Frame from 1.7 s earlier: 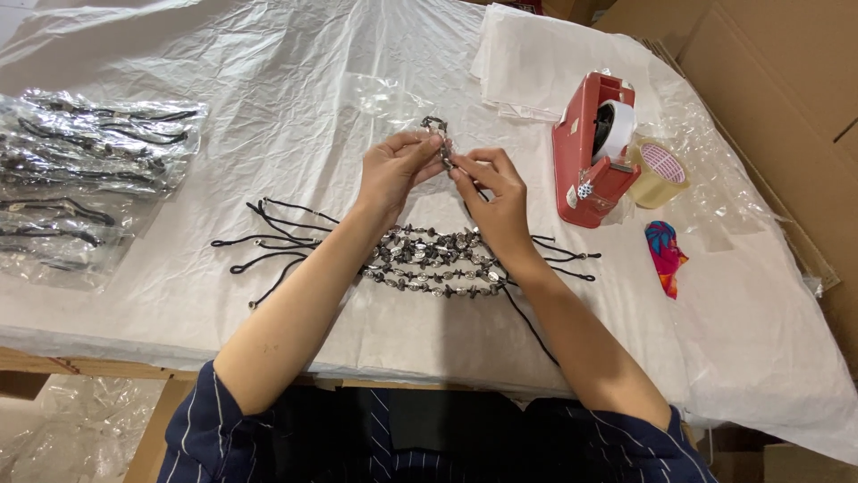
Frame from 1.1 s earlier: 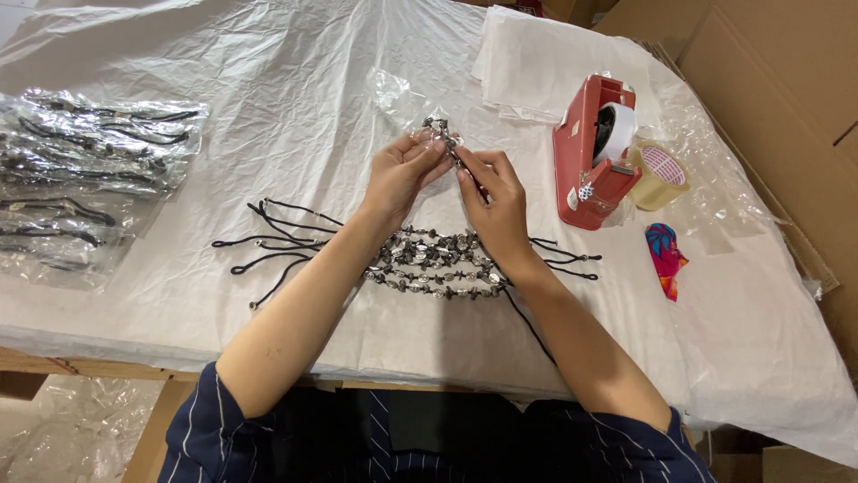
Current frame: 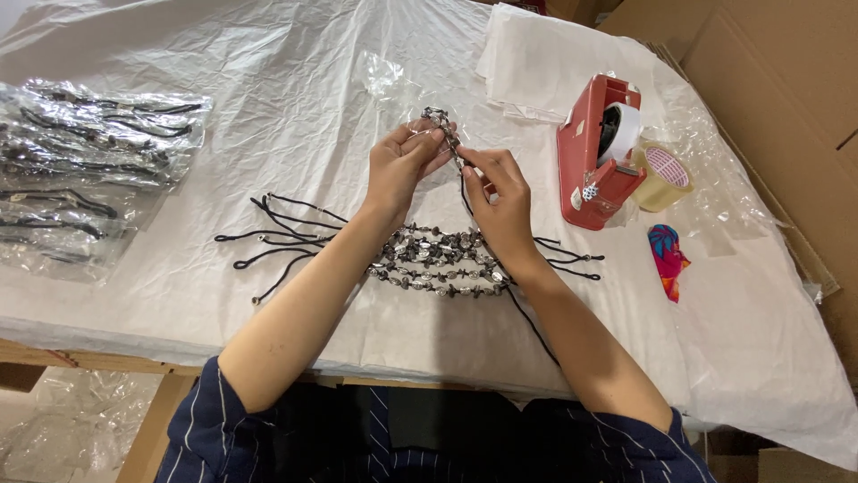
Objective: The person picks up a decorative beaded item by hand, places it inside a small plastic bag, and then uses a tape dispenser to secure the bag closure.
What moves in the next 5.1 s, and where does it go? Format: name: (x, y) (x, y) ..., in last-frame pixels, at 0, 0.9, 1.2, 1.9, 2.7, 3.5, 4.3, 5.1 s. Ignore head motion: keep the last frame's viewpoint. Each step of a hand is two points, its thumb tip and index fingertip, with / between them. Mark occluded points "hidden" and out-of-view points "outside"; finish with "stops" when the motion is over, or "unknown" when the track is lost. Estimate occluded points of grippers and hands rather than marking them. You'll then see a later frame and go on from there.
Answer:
beaded bracelet with black cords: (449, 136) (461, 153) (458, 158) (453, 149) (453, 156) (456, 148) (453, 152) (435, 138)
small clear plastic bag: (405, 101) (427, 110) (413, 104) (421, 107) (406, 111) (409, 109) (419, 107) (405, 107)
left hand: (441, 131)/(435, 123) (451, 137)/(460, 144) (451, 139)/(445, 124) (445, 135)/(438, 121) (443, 133)/(441, 127) (449, 137)/(453, 130) (445, 141)/(446, 121) (425, 126)/(431, 125)
right hand: (466, 169)/(460, 148) (457, 170)/(462, 127) (458, 174)/(456, 140) (450, 181)/(455, 136) (451, 180)/(453, 140) (457, 177)/(459, 132) (445, 181)/(451, 129) (446, 189)/(447, 140)

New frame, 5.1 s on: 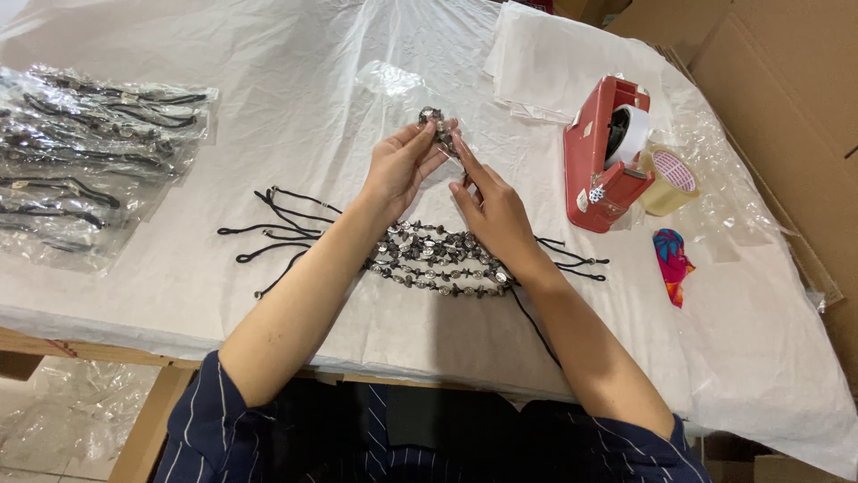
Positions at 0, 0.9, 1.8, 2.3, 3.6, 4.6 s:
small clear plastic bag: (413, 103) (413, 102) (431, 106) (416, 102) (406, 92) (403, 93)
left hand: (433, 123)/(438, 121) (440, 129)/(438, 120) (464, 150)/(449, 126) (454, 137)/(448, 126) (460, 135)/(457, 121) (449, 125)/(454, 125)
right hand: (453, 186)/(455, 138) (474, 167)/(480, 154) (481, 161)/(487, 157) (477, 166)/(475, 158) stops

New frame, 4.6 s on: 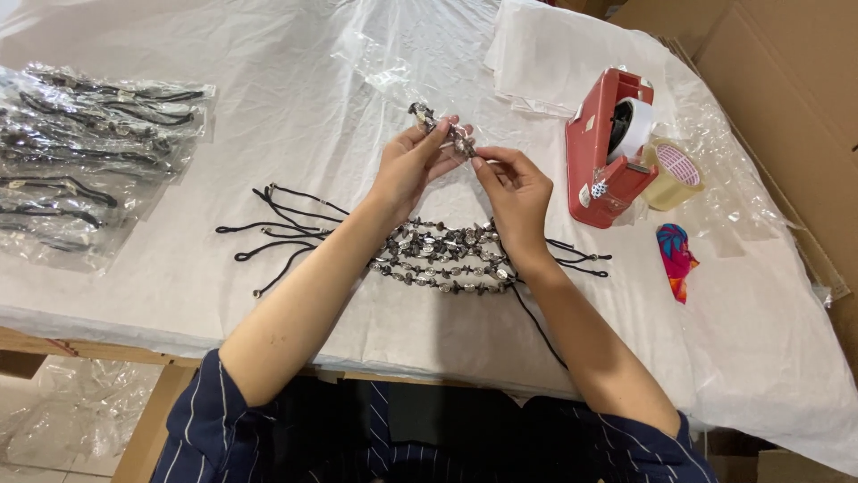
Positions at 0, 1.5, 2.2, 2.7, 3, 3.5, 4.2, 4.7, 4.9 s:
beaded bracelet with black cords: (446, 130) (442, 130) (437, 130) (442, 138) (427, 129) (497, 136) (541, 29) (562, 121) (547, 151)
small clear plastic bag: (401, 89) (403, 95) (405, 86) (406, 102) (382, 99) (457, 125) (525, 104) (561, 121) (554, 138)
left hand: (448, 120)/(452, 120) (455, 127)/(446, 112) (459, 131)/(459, 118) (437, 121)/(455, 122) (419, 111)/(435, 115) (454, 118)/(478, 151) (397, 98)/(416, 114) (415, 104)/(430, 122) (446, 123)/(476, 143)
right hand: (473, 160)/(479, 151) (472, 159)/(487, 139) (472, 167)/(482, 138) (470, 170)/(479, 134) (483, 159)/(488, 135) (506, 138)/(502, 133) outside outside outside

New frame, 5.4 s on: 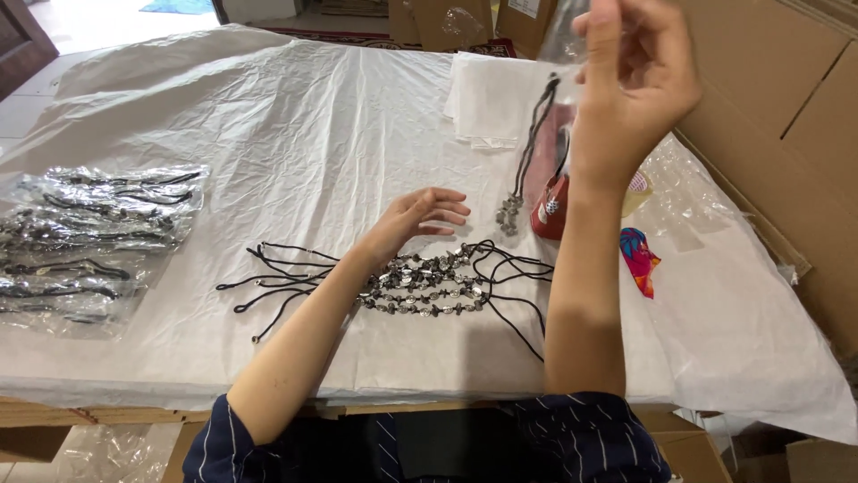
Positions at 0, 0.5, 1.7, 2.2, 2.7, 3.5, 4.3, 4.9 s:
beaded bracelet with black cords: (524, 168) (456, 168) (418, 165) (413, 165) (408, 163) (409, 172) stops
small clear plastic bag: (534, 134) (465, 142) (418, 167) (414, 166) (410, 166) (411, 175) (414, 175) (419, 178)
left hand: (432, 193)/(464, 201) (445, 217)/(446, 217) (411, 171)/(420, 168) (413, 218)/(421, 206) (408, 211)/(420, 201) (415, 213)/(406, 216) (420, 220)/(414, 208) (422, 219)/(418, 204)
right hand: (607, 2)/(603, 14) (530, 25)/(533, 32) (428, 169)/(428, 161) (414, 241)/(413, 224) (426, 209)/(426, 199) (425, 208)/(432, 195) (427, 220)/(424, 209) (502, 155)/(508, 158)

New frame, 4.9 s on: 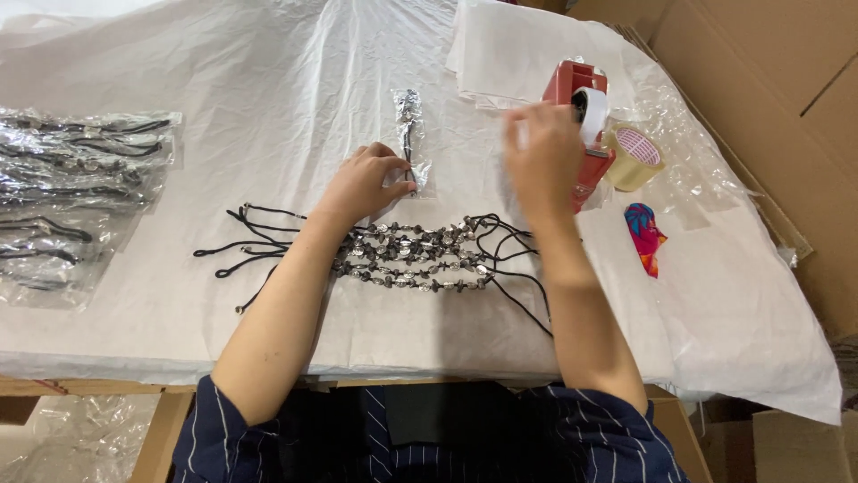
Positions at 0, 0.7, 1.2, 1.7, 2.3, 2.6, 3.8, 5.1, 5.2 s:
right hand: (506, 118)/(512, 123) (593, 136)/(593, 148) (599, 133)/(596, 145) (601, 139)/(600, 152) (598, 145)/(599, 161) (605, 150)/(599, 163) (594, 146)/(581, 160) (605, 148)/(587, 159) (605, 149)/(589, 159)

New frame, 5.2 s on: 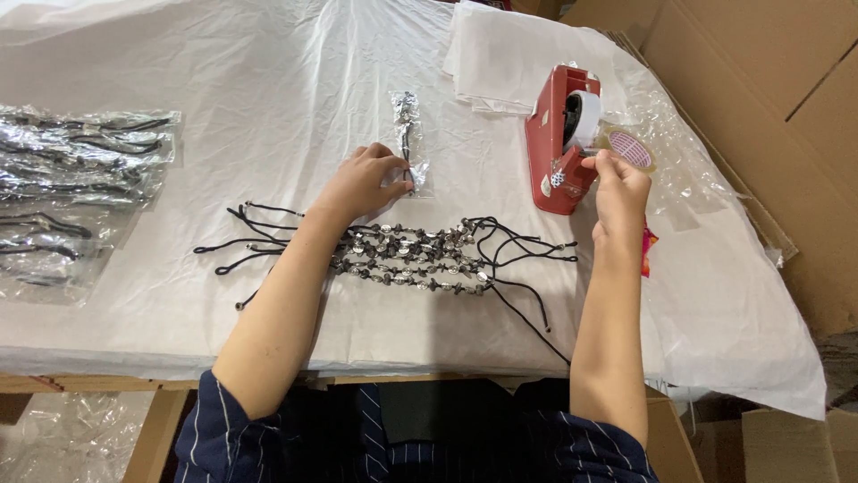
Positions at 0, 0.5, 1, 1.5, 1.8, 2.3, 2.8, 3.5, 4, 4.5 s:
right hand: (600, 153)/(584, 162) (595, 168)/(578, 180) (605, 148)/(582, 175) (600, 147)/(580, 172) (599, 151)/(584, 170) (601, 147)/(572, 175) (598, 149)/(577, 165) stops

